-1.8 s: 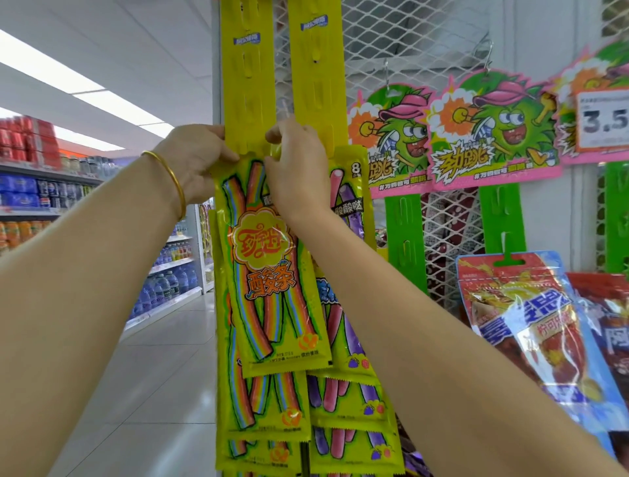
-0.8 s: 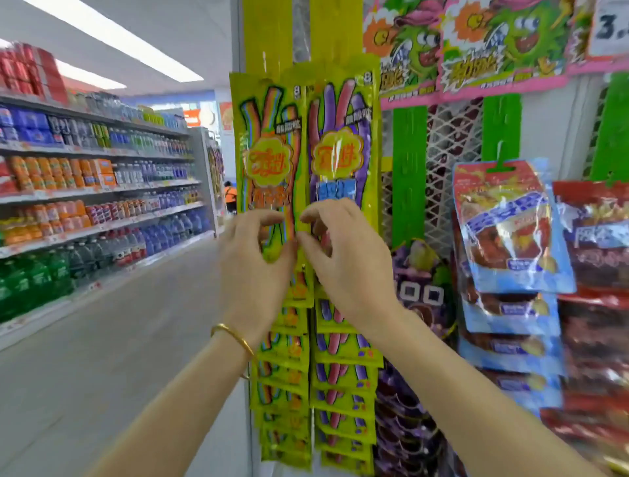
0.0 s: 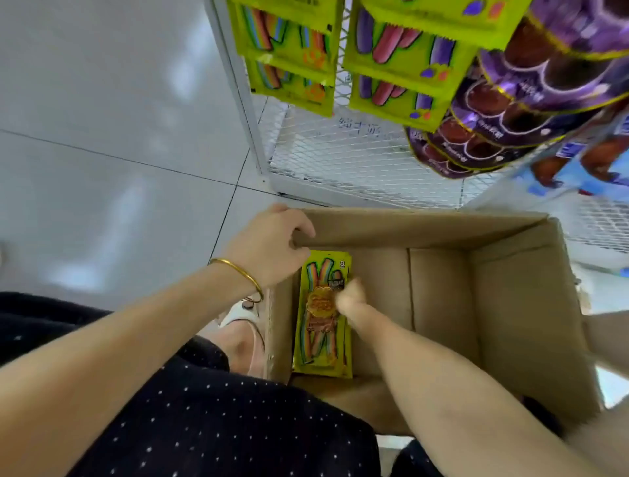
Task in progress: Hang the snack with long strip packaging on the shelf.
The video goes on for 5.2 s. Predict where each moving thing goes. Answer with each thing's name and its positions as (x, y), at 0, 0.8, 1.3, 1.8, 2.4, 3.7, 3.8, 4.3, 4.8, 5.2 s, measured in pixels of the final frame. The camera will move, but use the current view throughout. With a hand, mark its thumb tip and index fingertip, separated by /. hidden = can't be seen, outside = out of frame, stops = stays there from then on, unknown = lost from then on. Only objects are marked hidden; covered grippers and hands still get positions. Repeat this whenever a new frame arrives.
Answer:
yellow-green rainbow candy strip packet: (322, 313) (320, 287) (455, 236) hidden hidden hidden hidden hidden hidden hidden
left hand: (303, 246)/(314, 233) (312, 250)/(316, 225) (454, 143)/(401, 86) unknown
right hand: (332, 292)/(352, 281) (331, 271)/(332, 274) (504, 173)/(510, 137) unknown

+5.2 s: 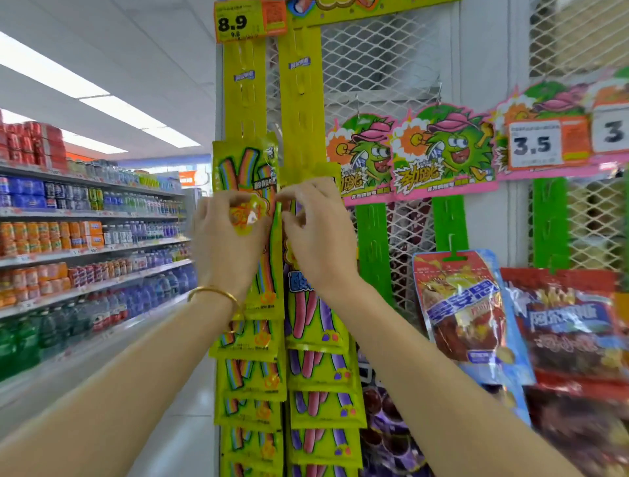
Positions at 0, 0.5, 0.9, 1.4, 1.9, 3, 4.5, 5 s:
yellow-green rainbow candy strip packet: outside outside outside outside outside (292, 273) (258, 173) (270, 183)
left hand: (268, 214)/(250, 194) outside outside outside outside (279, 175)/(277, 169) (235, 85)/(224, 81) (228, 95)/(230, 76)
right hand: (287, 211)/(278, 193) outside outside outside outside (300, 183)/(292, 165) (269, 73)/(258, 63) (268, 80)/(256, 69)

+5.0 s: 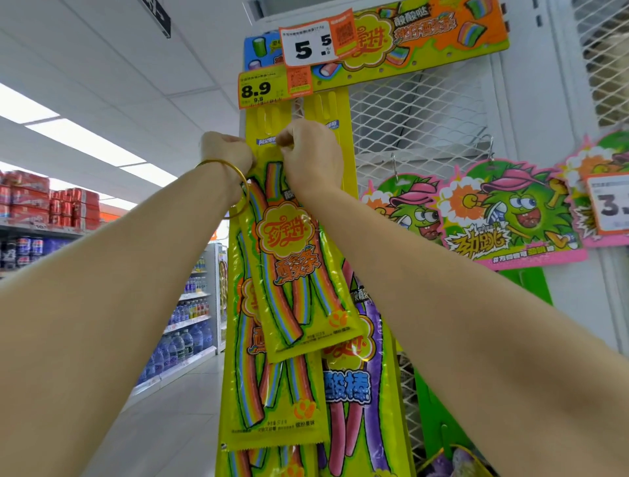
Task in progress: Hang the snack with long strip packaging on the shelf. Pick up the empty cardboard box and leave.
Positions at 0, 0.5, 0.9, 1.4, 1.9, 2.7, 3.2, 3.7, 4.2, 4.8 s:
yellow-green rainbow candy strip packet: (293, 251) (293, 236) (296, 234) (274, 257) (277, 269) (270, 264) (270, 264) hidden hidden hidden
left hand: (249, 159)/(252, 140) (270, 144)/(254, 146) (261, 144)/(261, 144) (257, 159)/(257, 153) (251, 173)/(242, 178) (256, 336)/(220, 304) outside unknown
right hand: (292, 142)/(279, 133) (289, 134)/(279, 133) (288, 136)/(274, 130) (296, 156)/(283, 140) (289, 167)/(295, 125) (304, 337)/(309, 311) outside outside outside outside

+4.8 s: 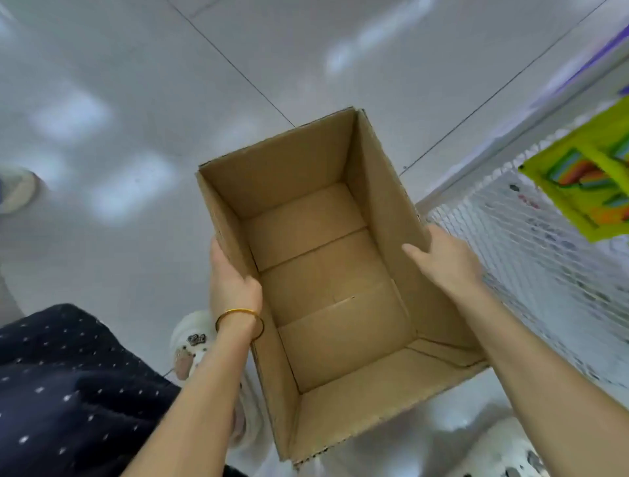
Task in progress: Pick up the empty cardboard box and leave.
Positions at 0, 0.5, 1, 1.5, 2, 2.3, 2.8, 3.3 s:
open brown cardboard box: (329, 285) (275, 177) outside outside outside outside outside outside
left hand: (241, 277)/(211, 231) (165, 194)/(156, 168) outside outside outside outside outside outside
right hand: (407, 240)/(423, 229) (384, 156)/(396, 170) outside outside outside outside outside outside

